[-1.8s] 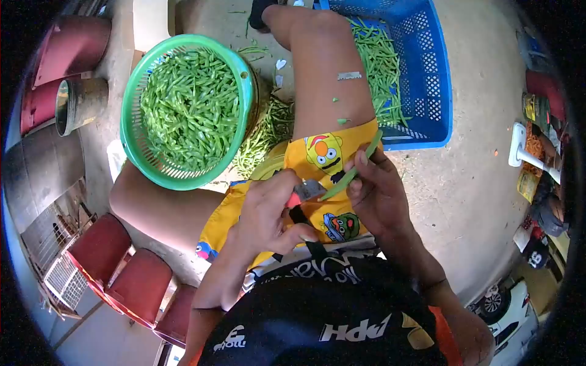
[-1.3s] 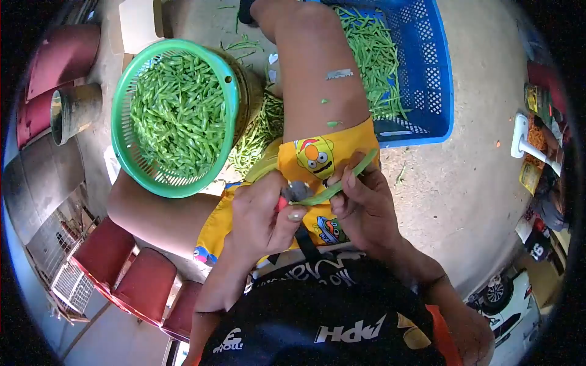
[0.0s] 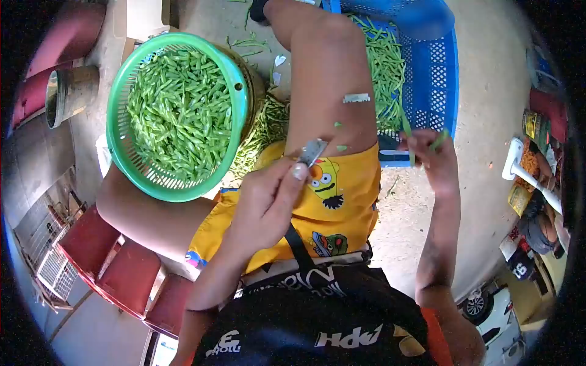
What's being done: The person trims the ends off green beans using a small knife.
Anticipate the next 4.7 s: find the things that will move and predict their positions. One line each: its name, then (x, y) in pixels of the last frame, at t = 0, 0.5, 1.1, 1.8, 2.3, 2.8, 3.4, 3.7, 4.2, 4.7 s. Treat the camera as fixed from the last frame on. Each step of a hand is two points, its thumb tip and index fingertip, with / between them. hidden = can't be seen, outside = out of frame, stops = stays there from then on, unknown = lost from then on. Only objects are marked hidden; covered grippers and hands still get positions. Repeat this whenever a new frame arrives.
small red-handled knife: (306, 159) (319, 216) (314, 220) (258, 173) (266, 159) (336, 189) (319, 211) (327, 224) (274, 163) (270, 145)
bunch of green beans: (423, 146) (372, 215) (353, 224) (408, 102) (408, 99) (399, 185) (369, 235) (360, 234) (412, 134) (387, 120)
left hand: (300, 166)/(303, 183) (325, 221)/(308, 231) (329, 237)/(305, 224) (277, 177)/(259, 185) (267, 161)/(268, 170) (350, 209)/(323, 196) (336, 224)/(315, 228) (330, 236)/(311, 240) (284, 167)/(279, 173) (271, 145)/(273, 160)
right hand: (407, 142)/(404, 139) (352, 226)/(350, 212) (358, 208)/(340, 205) (403, 103)/(399, 102) (397, 100)/(395, 94) (400, 171)/(396, 165) (345, 241)/(343, 226) (339, 234)/(344, 232) (418, 118)/(414, 117) (375, 99)/(370, 104)

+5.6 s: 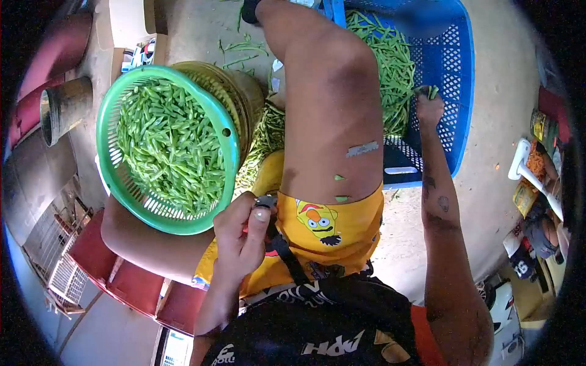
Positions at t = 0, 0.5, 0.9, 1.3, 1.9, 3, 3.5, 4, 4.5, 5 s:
small red-handled knife: (263, 205) (260, 207) (295, 205) (320, 255) (315, 281) (261, 223) (267, 226) (321, 248) (312, 265) (310, 260)
bunch of green beans: (430, 93) (403, 72) (433, 127) (381, 270) (377, 259) (398, 113) (422, 108) (388, 245) (386, 262) (383, 258)
left hand: (264, 207)/(267, 215) (263, 210)/(268, 214) (282, 215)/(297, 221) (333, 270)/(318, 262) (329, 297)/(304, 281) (239, 211)/(272, 229) (250, 218)/(280, 232) (338, 263)/(322, 244) (329, 276)/(311, 269) (317, 280)/(305, 274)
right hand: (420, 90)/(425, 89) (385, 72)/(397, 78) (427, 116)/(418, 102) (353, 275)/(352, 262) (374, 251)/(364, 245) (392, 108)/(394, 106) (410, 102)/(406, 99) (398, 223)/(388, 213) (377, 254)/(370, 240) (356, 263)/(361, 254)

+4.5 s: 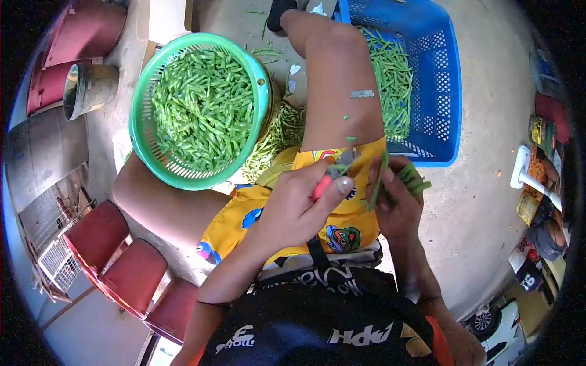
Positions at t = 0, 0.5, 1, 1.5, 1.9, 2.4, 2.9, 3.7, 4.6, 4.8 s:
small red-handled knife: (331, 178) (329, 179) (287, 144) (284, 135) (304, 141) (341, 173) (326, 190) (296, 149) (290, 144) (295, 143)
bunch of green beans: (399, 181) (396, 179) (401, 108) (412, 102) (435, 124) (392, 193) (377, 192) (423, 100) (413, 92) (427, 101)
left hand: (348, 183)/(329, 191) (337, 188)/(321, 206) (270, 119)/(296, 165) (271, 112)/(293, 156) (292, 141)/(304, 173) (352, 179)/(338, 190) (342, 204)/(319, 194) (282, 128)/(310, 154) (285, 133)/(299, 141) (292, 147)/(300, 147)
right hand: (390, 172)/(381, 160) (372, 186)/(375, 176) (395, 97)/(393, 100) (399, 101)/(399, 102) (430, 114)/(422, 107) (365, 206)/(359, 192) (383, 168)/(369, 168) (417, 86)/(411, 87) (406, 87)/(408, 90) (427, 91)/(420, 87)

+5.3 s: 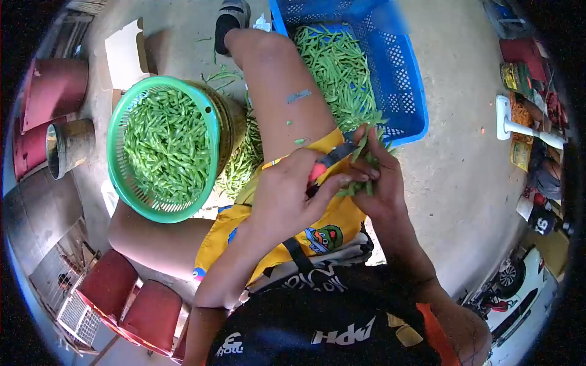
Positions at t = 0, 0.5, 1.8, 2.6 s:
small red-handled knife: (326, 164) (310, 161) (270, 170) (231, 144)
bunch of green beans: (366, 165) (353, 181) (380, 133) (358, 100)
left hand: (339, 178)/(321, 168) (325, 167)/(306, 170) (270, 176)/(272, 206) (225, 143)/(244, 171)
right hand: (378, 131)/(361, 127) (349, 156)/(333, 158) (361, 131)/(354, 118) (350, 104)/(356, 99)

